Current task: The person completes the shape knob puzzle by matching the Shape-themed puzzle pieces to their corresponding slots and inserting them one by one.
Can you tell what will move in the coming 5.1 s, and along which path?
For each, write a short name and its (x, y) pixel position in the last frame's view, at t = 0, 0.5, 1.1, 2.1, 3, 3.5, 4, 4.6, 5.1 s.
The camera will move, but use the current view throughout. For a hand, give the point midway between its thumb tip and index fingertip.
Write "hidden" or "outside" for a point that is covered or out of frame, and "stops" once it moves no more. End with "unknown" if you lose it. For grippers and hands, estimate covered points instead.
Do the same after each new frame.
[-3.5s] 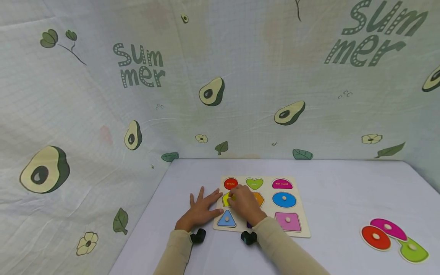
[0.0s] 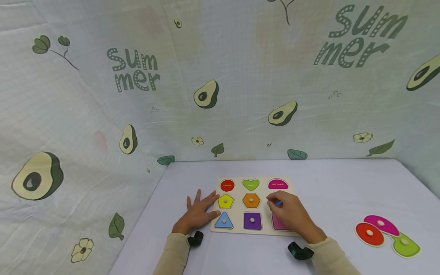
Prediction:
magenta semicircle puzzle piece: (382, 225) (382, 225) (382, 225) (382, 225) (382, 225) (382, 225) (381, 222) (380, 218) (375, 210)
right hand: (270, 204) (279, 204) (293, 204) (326, 209) (368, 212) (388, 228) unknown

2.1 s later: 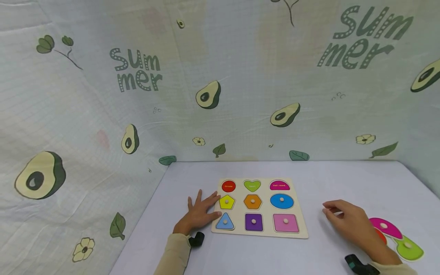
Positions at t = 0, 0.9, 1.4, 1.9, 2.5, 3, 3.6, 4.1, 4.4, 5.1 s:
magenta semicircle puzzle piece: (386, 227) (386, 227) (386, 227) (385, 224) (383, 221) (378, 213) (354, 205) (334, 198) (326, 194) (310, 188)
right hand: (328, 212) (371, 214) (391, 231) unknown

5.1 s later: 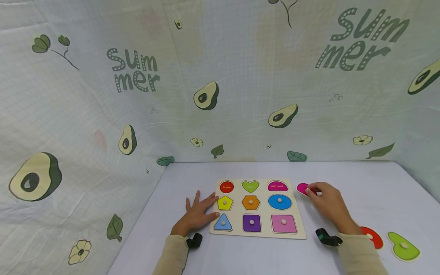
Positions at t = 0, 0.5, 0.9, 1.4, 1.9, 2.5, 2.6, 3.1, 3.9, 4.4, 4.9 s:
magenta semicircle puzzle piece: (307, 189) (302, 188) (298, 187) (293, 186) (288, 185) (283, 180) (283, 179) (280, 180) (277, 185) stops
right hand: (311, 193) (306, 191) (302, 190) (298, 189) (293, 188) (288, 183) (287, 183) (284, 182) (279, 185) stops

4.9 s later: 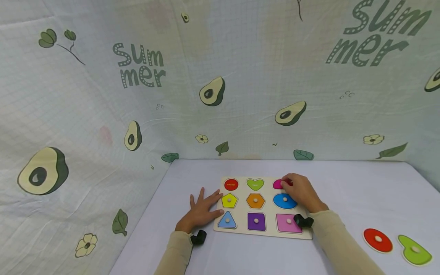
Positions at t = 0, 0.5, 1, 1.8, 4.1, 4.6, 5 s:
green heart puzzle piece: (415, 251) (415, 251) (415, 251) (415, 251) hidden hidden (411, 239)
right hand: (286, 184) (295, 188) (304, 193) (338, 207) unknown

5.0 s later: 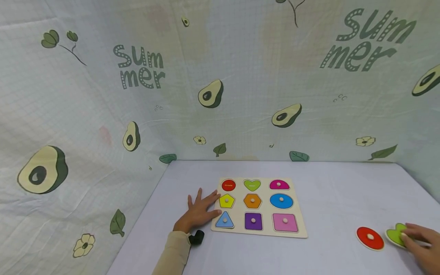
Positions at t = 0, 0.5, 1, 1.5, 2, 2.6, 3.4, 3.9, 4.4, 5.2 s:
green heart puzzle piece: (401, 236) (381, 220) (348, 205) (331, 202) (322, 197) (304, 192) (282, 188) (266, 185) (256, 185) (252, 184)
right hand: (409, 236) (390, 218) (355, 203) (336, 200) (326, 197) (308, 192) (286, 186) (270, 186) (259, 185) (255, 186)

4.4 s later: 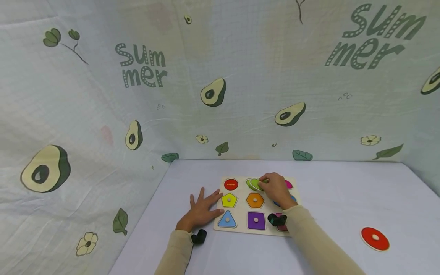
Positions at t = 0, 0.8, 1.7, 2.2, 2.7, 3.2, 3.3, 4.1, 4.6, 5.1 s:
right hand: (262, 184) (258, 185) (256, 184) (256, 185) (259, 184) (278, 192) (281, 194) (324, 210) (359, 223) (382, 244)

